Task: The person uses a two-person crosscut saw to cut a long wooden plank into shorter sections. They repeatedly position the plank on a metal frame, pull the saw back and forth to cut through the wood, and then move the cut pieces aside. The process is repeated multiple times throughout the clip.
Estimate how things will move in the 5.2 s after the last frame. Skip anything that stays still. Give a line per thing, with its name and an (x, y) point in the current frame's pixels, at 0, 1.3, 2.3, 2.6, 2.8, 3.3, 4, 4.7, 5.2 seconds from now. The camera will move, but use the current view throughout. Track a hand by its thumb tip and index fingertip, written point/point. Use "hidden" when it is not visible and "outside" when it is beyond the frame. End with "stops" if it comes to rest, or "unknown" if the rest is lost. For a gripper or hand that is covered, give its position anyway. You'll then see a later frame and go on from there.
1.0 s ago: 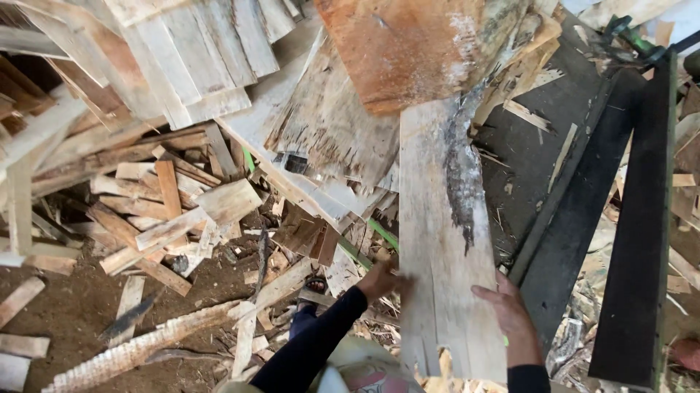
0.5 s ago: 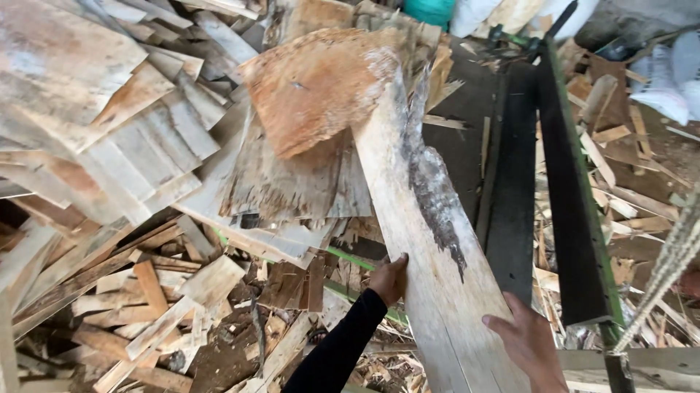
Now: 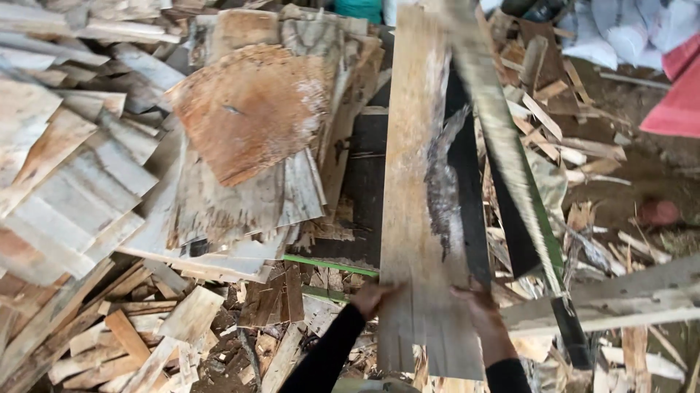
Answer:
long pale wooden veneer plank: (424, 191) (416, 219) (420, 221) (428, 222) (426, 227) (434, 224) (440, 230) (431, 229) (435, 217)
gray bark strip: (446, 142) (458, 182) (458, 184) (461, 187) (461, 193) (465, 191) (474, 197) (491, 274) (515, 370)
left hand: (396, 280)/(394, 276) (361, 365)/(363, 356) (390, 360)/(386, 344) (422, 325)/(414, 309) (421, 311)/(413, 298) (416, 310)/(407, 299) (399, 312)/(401, 304) (370, 324)/(378, 317) (398, 313)/(402, 304)
right hand: (452, 287)/(464, 272) (422, 232)/(452, 221) (431, 238)/(448, 224) (431, 241)/(450, 225) (430, 243)/(445, 226) (434, 240)/(441, 230) (448, 238)/(453, 237) (494, 271)/(501, 264) (526, 355)/(531, 353)

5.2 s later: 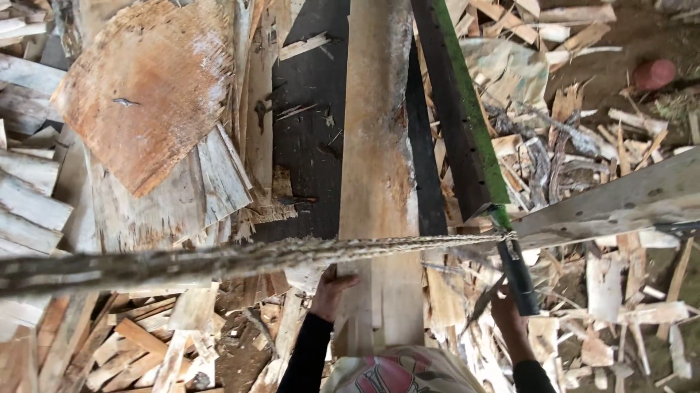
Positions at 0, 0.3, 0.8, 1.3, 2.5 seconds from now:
long pale wooden veneer plank: (377, 169) (376, 173) (383, 165) (387, 152) (381, 144)
green-edged cutting blade with handle: (465, 131) (465, 131) (437, 121) (432, 121) (437, 135)
left hand: (351, 279)/(357, 267) (356, 282)/(354, 260) (374, 260)/(354, 235) (379, 234)/(369, 220) (373, 204)/(361, 185)
right hand: (493, 286)/(499, 283) (512, 266)/(490, 264) (486, 272)/(488, 261) (493, 276)/(497, 267) (472, 285)/(480, 275)

